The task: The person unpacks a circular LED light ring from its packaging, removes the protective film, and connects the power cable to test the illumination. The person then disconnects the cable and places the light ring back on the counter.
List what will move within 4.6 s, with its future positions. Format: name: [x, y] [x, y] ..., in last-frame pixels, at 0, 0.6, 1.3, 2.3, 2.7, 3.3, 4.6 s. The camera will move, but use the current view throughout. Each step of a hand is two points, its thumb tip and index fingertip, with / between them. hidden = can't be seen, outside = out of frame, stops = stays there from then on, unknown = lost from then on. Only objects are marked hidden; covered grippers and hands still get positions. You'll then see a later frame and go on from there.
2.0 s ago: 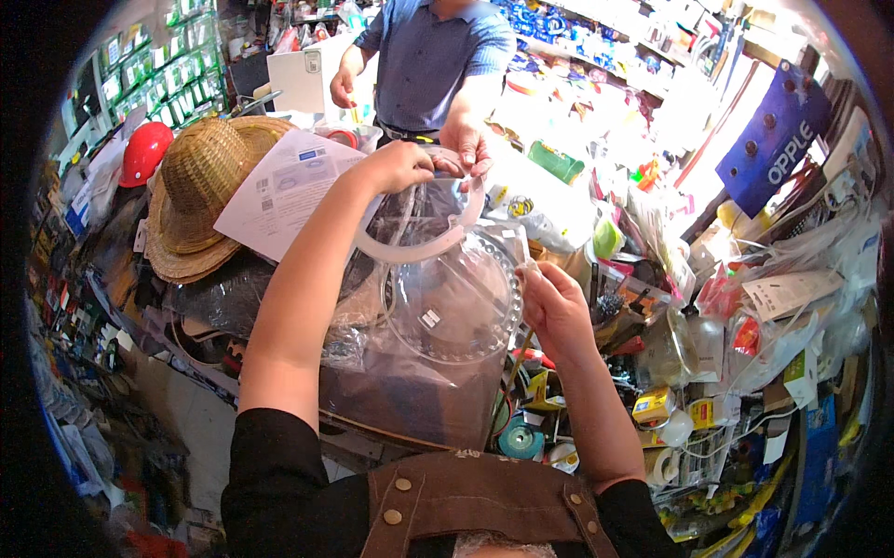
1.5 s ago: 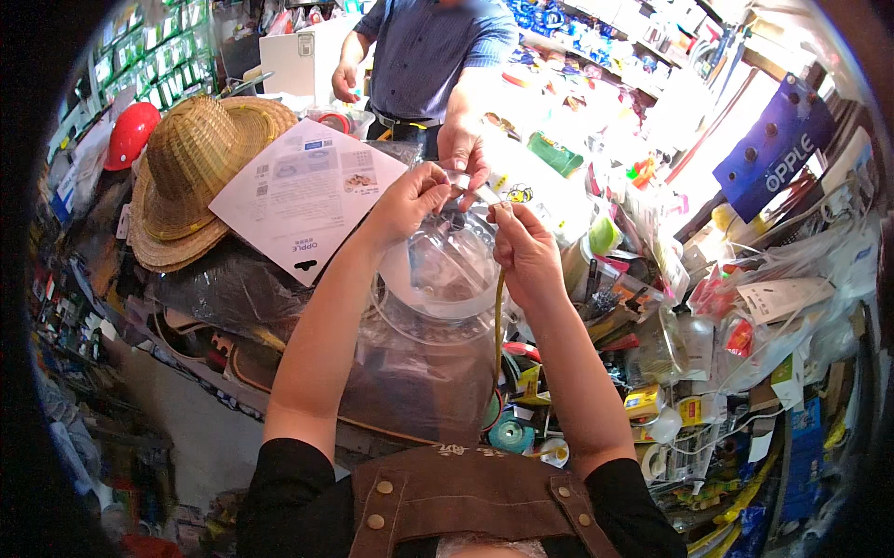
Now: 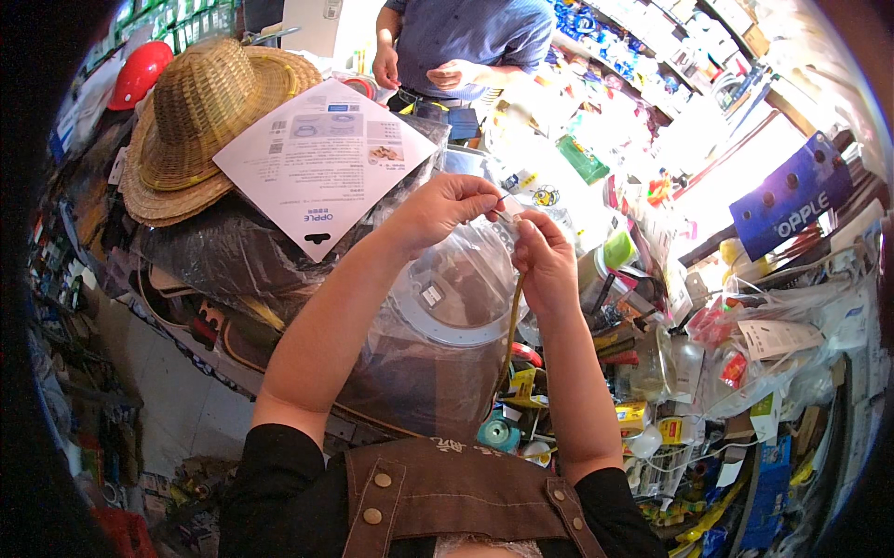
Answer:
white circular LED light ring: [453, 276] [451, 278] [448, 278] [451, 286] [458, 291] [460, 292] [465, 290]
yellow power test cable: [508, 342] [507, 343] [516, 343] [523, 335] [520, 379] [488, 445] [664, 485]
left hand: [496, 203]/[499, 207] [488, 228]/[502, 220] [485, 228]/[498, 220] [440, 199]/[423, 164] [406, 249]/[387, 224] [394, 273]/[362, 238] [400, 284]/[379, 257]
right hand: [526, 222]/[519, 217] [523, 230]/[518, 230] [508, 235]/[509, 235] [518, 231]/[513, 214] [581, 314]/[578, 299] [584, 377]/[585, 375] [845, 379]/[850, 358]

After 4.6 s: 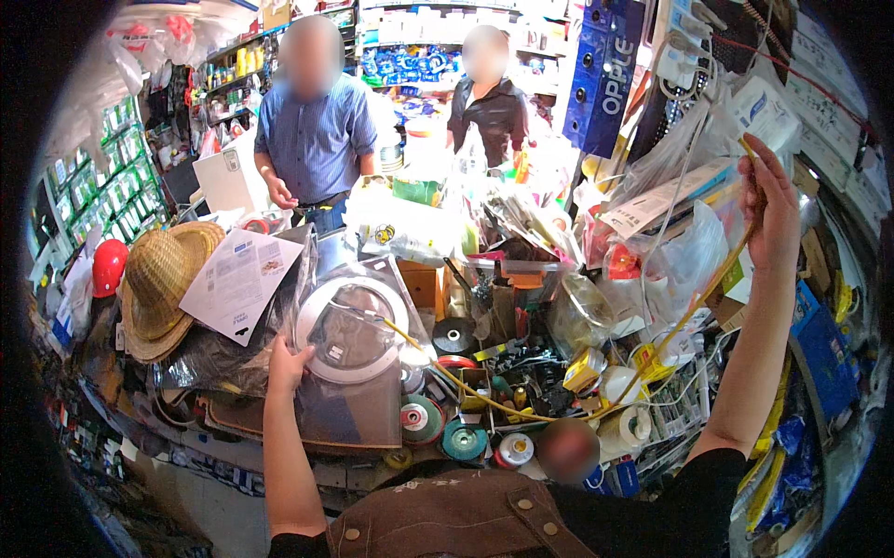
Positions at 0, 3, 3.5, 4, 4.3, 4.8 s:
white circular LED light ring: [352, 329] [269, 256] [270, 241] [246, 223] [225, 230] [222, 234]
clear plastic blister tray: [355, 326] [274, 260] [269, 237] [246, 215] [228, 221] [227, 225]
yellow power test cable: [587, 416] hidden [581, 295] stops
left hand: [313, 345]/[297, 334] [221, 319]/[201, 301] [230, 315]/[214, 296] [220, 340]/[186, 319] [204, 366]/[167, 348] [204, 380]/[165, 358]

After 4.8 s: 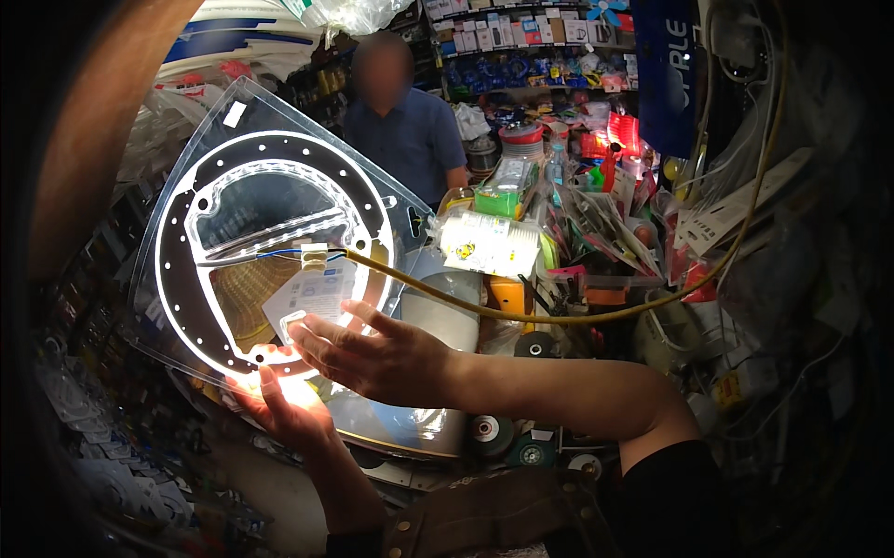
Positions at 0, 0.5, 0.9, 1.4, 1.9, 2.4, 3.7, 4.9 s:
white circular LED light ring: [272, 255] [285, 253] [299, 247] [303, 245] [294, 253] [319, 266] [372, 301] [377, 329]
clear plastic blister tray: [274, 248] [283, 246] [297, 240] [299, 239] [291, 245] [319, 258] [377, 302] [377, 329]
left hand: [262, 374]/[231, 353] [265, 373]/[234, 352] [281, 368]/[253, 343] [279, 373]/[247, 347] [270, 372]/[241, 347] [282, 363]/[264, 340] [320, 354]/[316, 343] [349, 389]/[333, 369]
right hand: [340, 367]/[307, 345] [344, 369]/[317, 343] [362, 364]/[333, 344] [361, 370]/[333, 346] [350, 376]/[326, 349] [360, 378]/[341, 352] [500, 165]/[493, 131] unknown

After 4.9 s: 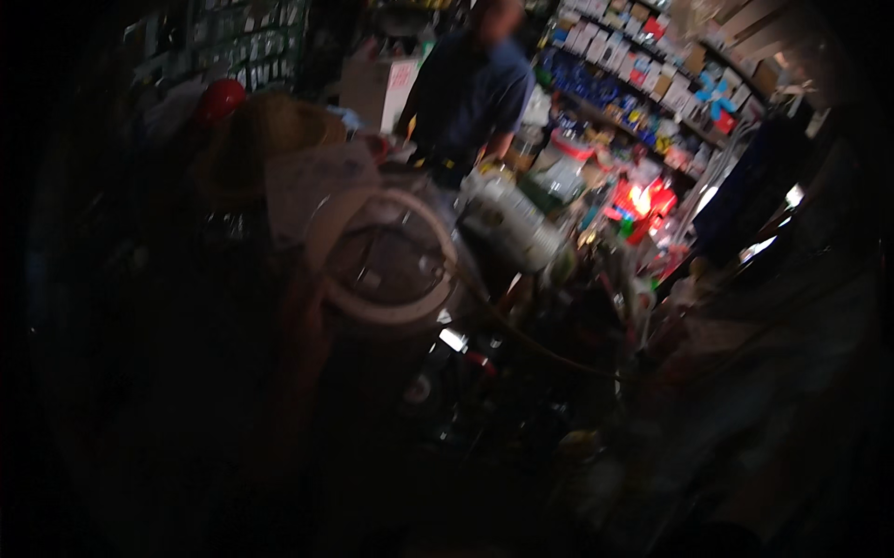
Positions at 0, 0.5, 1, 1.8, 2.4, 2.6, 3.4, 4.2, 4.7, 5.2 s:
white circular LED light ring: [383, 255] [326, 268] [346, 256] [366, 263] [366, 264] [370, 267] [369, 266] [368, 269] [371, 267] [375, 265]
clear plastic blister tray: [383, 255] [330, 270] [348, 257] [368, 263] [368, 264] [372, 267] [371, 266] [371, 271] [373, 270] [378, 266]
yellow power test cable: hidden [430, 423] [445, 394] [436, 401] [436, 401] [436, 401] [436, 401] [436, 401] [449, 411] [452, 411]
left hand: [324, 299]/[319, 271] [267, 289]/[273, 270] [300, 270]/[309, 252] [327, 276]/[334, 261] [324, 277]/[331, 262] [325, 278]/[332, 266] [324, 279]/[331, 264] [314, 277]/[322, 260] [317, 273]/[325, 256] [324, 276]/[331, 260]

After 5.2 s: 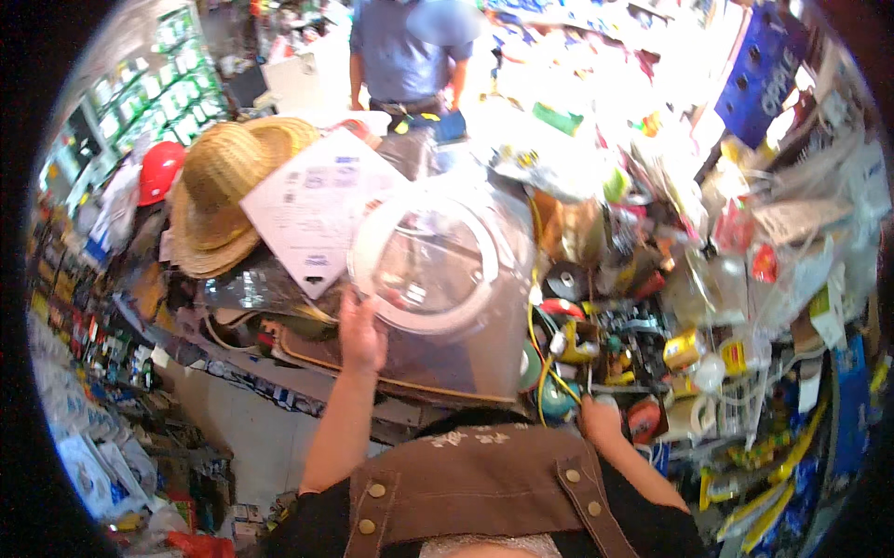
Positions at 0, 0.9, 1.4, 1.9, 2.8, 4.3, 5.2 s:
yellow power test cable: [545, 365] [632, 309] hidden hidden [833, 207] [801, 275] [820, 251]
left hand: [375, 299]/[371, 277] [388, 284]/[379, 259] [392, 281]/[387, 259] [395, 294]/[402, 268] [363, 299]/[354, 269] [366, 301]/[364, 277] [367, 291]/[372, 271]
right hand: [583, 413]/[590, 407] [687, 252]/[682, 237] unknown

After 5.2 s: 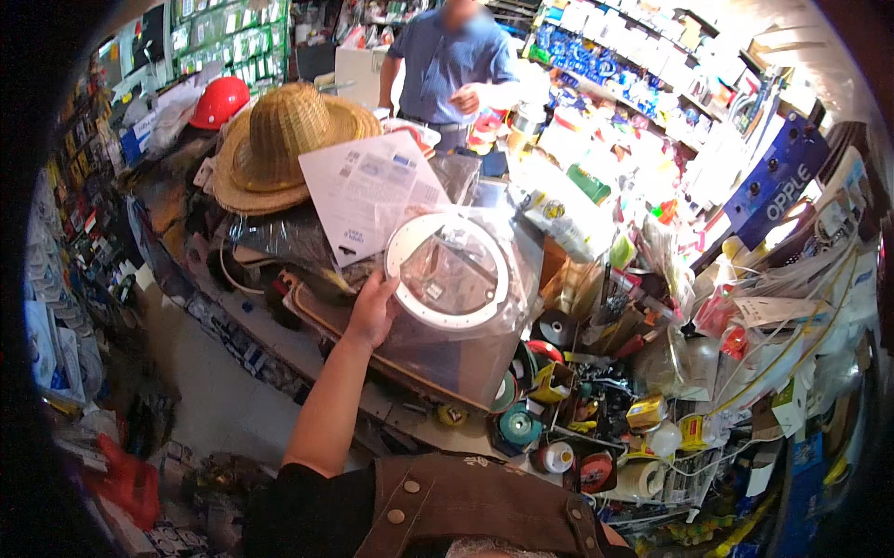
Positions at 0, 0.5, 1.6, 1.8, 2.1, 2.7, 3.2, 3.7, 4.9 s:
white circular LED light ring: [447, 271] [452, 271] [448, 179] [450, 167] [453, 149] [457, 111] [461, 80] stops
clear plastic blister tray: [451, 272] [456, 272] [451, 181] [453, 169] [454, 150] [458, 113] [461, 82] stops
black marker pen: hidden hidden [536, 447] [496, 455] [494, 458] [501, 412] [477, 397] [475, 398] [484, 401]
left hand: [393, 276]/[401, 262] [398, 275]/[407, 261] [403, 195]/[412, 190] [409, 189]/[419, 187] [413, 224]/[423, 217] [505, 253]/[514, 252] [494, 257]/[500, 258] [495, 261]/[502, 259] [501, 265]/[505, 260]
right hand: [505, 458]/[497, 452] [503, 479]/[497, 472] [531, 457]/[524, 454] [497, 465]/[496, 458] [485, 469]/[486, 456] [493, 420]/[486, 414] [471, 408]/[465, 406] [468, 408]/[464, 406] [477, 410]/[471, 407]

